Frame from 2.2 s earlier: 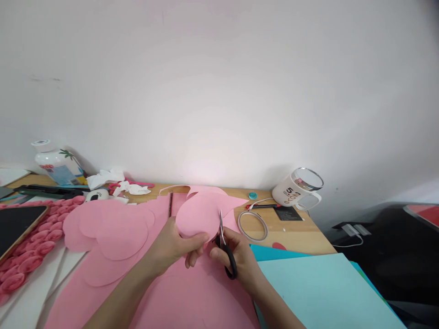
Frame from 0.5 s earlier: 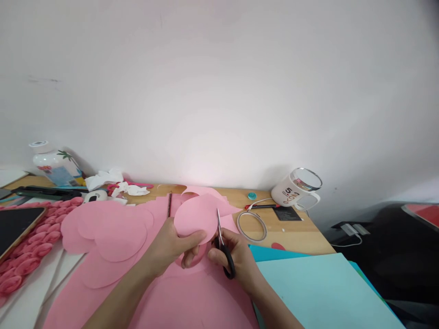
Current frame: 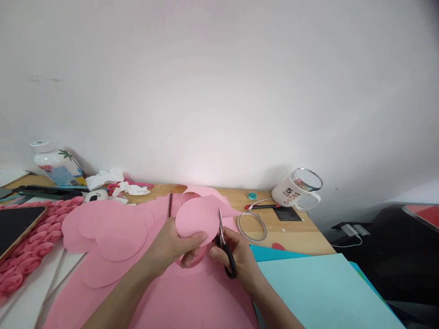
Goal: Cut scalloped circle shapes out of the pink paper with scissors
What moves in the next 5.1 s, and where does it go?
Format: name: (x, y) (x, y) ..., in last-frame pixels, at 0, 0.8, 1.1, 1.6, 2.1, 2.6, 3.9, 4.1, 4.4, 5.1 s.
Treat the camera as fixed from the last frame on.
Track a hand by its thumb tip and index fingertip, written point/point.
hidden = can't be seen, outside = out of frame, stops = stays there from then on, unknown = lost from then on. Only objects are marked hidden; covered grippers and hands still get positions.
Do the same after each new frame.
pink paper sheet with round cutouts: (224, 212) (224, 215) (224, 217) (224, 218) (217, 203) stops
left hand: (206, 236)/(191, 258) (203, 235)/(190, 256) (204, 235)/(202, 251) (203, 232)/(202, 251) (204, 236)/(190, 260) (203, 235)/(189, 258) (203, 228)/(192, 255) (204, 234)/(200, 252) (204, 235)/(195, 255) (204, 233)/(184, 253)

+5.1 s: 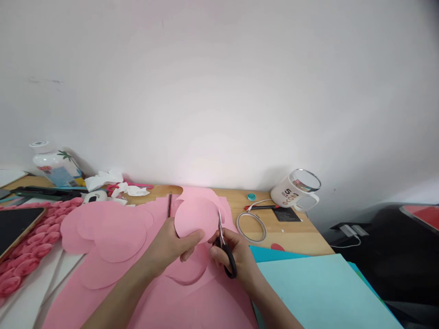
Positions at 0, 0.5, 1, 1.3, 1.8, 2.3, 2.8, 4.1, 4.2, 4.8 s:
black-handled scissors: (223, 244) (223, 244) (221, 244) (222, 244) (223, 244) (224, 243) (224, 243) (237, 231) (235, 231) (252, 226)
pink paper circle: (196, 219) (197, 217) (195, 213) (198, 217) (198, 217) (198, 214) (199, 214) (131, 218) stops
pink paper sheet with round cutouts: (215, 204) (215, 204) (206, 238) (205, 244) (205, 243) (205, 241) (203, 227) (203, 227) (203, 227) (209, 224)
left hand: (203, 233)/(184, 254) (199, 233)/(186, 254) (201, 225)/(191, 250) (203, 233)/(185, 257) (202, 231)/(186, 255) (201, 229)/(184, 250) (201, 229)/(189, 250) (189, 218)/(186, 220) (188, 215)/(185, 220) (194, 220)/(197, 210)
right hand: (206, 250)/(211, 246) (208, 249)/(213, 249) (205, 250)/(212, 251) (205, 253)/(213, 244) (207, 248)/(211, 243) (207, 248)/(213, 247) (207, 246)/(212, 246) (225, 224)/(229, 239) (223, 224)/(229, 241) (238, 218)/(239, 218)

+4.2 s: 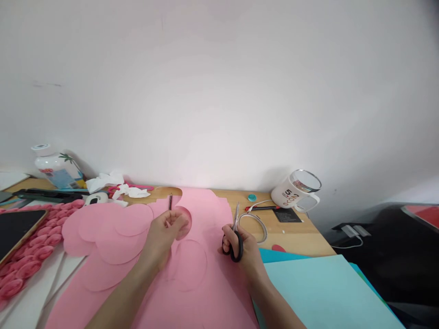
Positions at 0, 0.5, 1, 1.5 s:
black-handled scissors: (235, 232) (252, 227) (258, 228) (217, 254)
pink paper sheet with round cutouts: (204, 228) (210, 225) (217, 222) (178, 194)
left hand: (189, 216)/(185, 222) (195, 222)/(198, 211) (203, 241)/(204, 225) (184, 207)/(165, 229)
right hand: (224, 225)/(229, 243) (239, 220)/(240, 219) (244, 219)/(241, 220) (202, 267)/(202, 248)

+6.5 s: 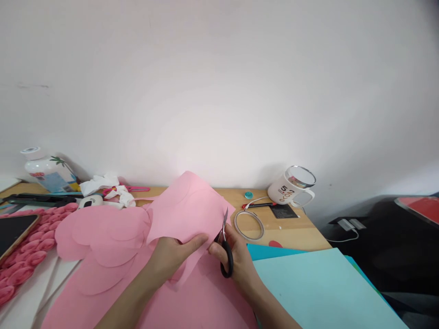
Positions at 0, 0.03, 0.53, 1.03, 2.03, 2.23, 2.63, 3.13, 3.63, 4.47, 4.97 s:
right hand: (207, 245)/(216, 242) (208, 245)/(216, 242) (210, 241)/(216, 244) (209, 243)/(214, 245) (212, 245)/(214, 244) (212, 246)/(212, 241) (210, 243)/(213, 239) stops

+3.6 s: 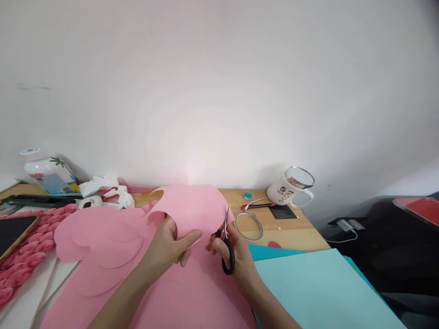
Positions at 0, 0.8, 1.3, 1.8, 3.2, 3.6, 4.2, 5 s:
left hand: (202, 232)/(184, 233) (201, 229)/(178, 232) (199, 224)/(188, 221) (220, 259)/(216, 263) (204, 230)/(201, 244) (204, 227)/(205, 251) (198, 224)/(192, 230) unknown
right hand: (212, 238)/(215, 237) (211, 241)/(217, 238) (211, 241)/(213, 239) (211, 239)/(218, 250) (208, 239)/(211, 245) (206, 243)/(211, 240) (205, 247)/(209, 243) (202, 248)/(209, 242)

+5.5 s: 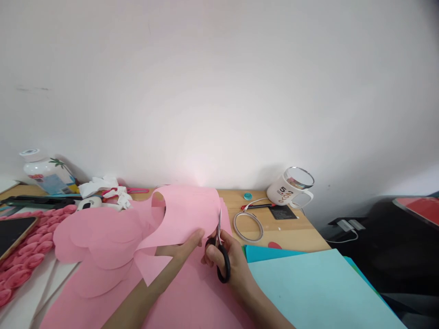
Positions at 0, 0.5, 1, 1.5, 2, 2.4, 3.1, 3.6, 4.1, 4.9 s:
right hand: (201, 248)/(209, 242) (201, 249)/(208, 243) (199, 253)/(205, 232) (199, 255)/(208, 235) (200, 250)/(207, 243) (200, 250)/(208, 240) (201, 248)/(206, 241) (201, 250)/(207, 240) (198, 253)/(206, 230) (201, 249)/(206, 231)

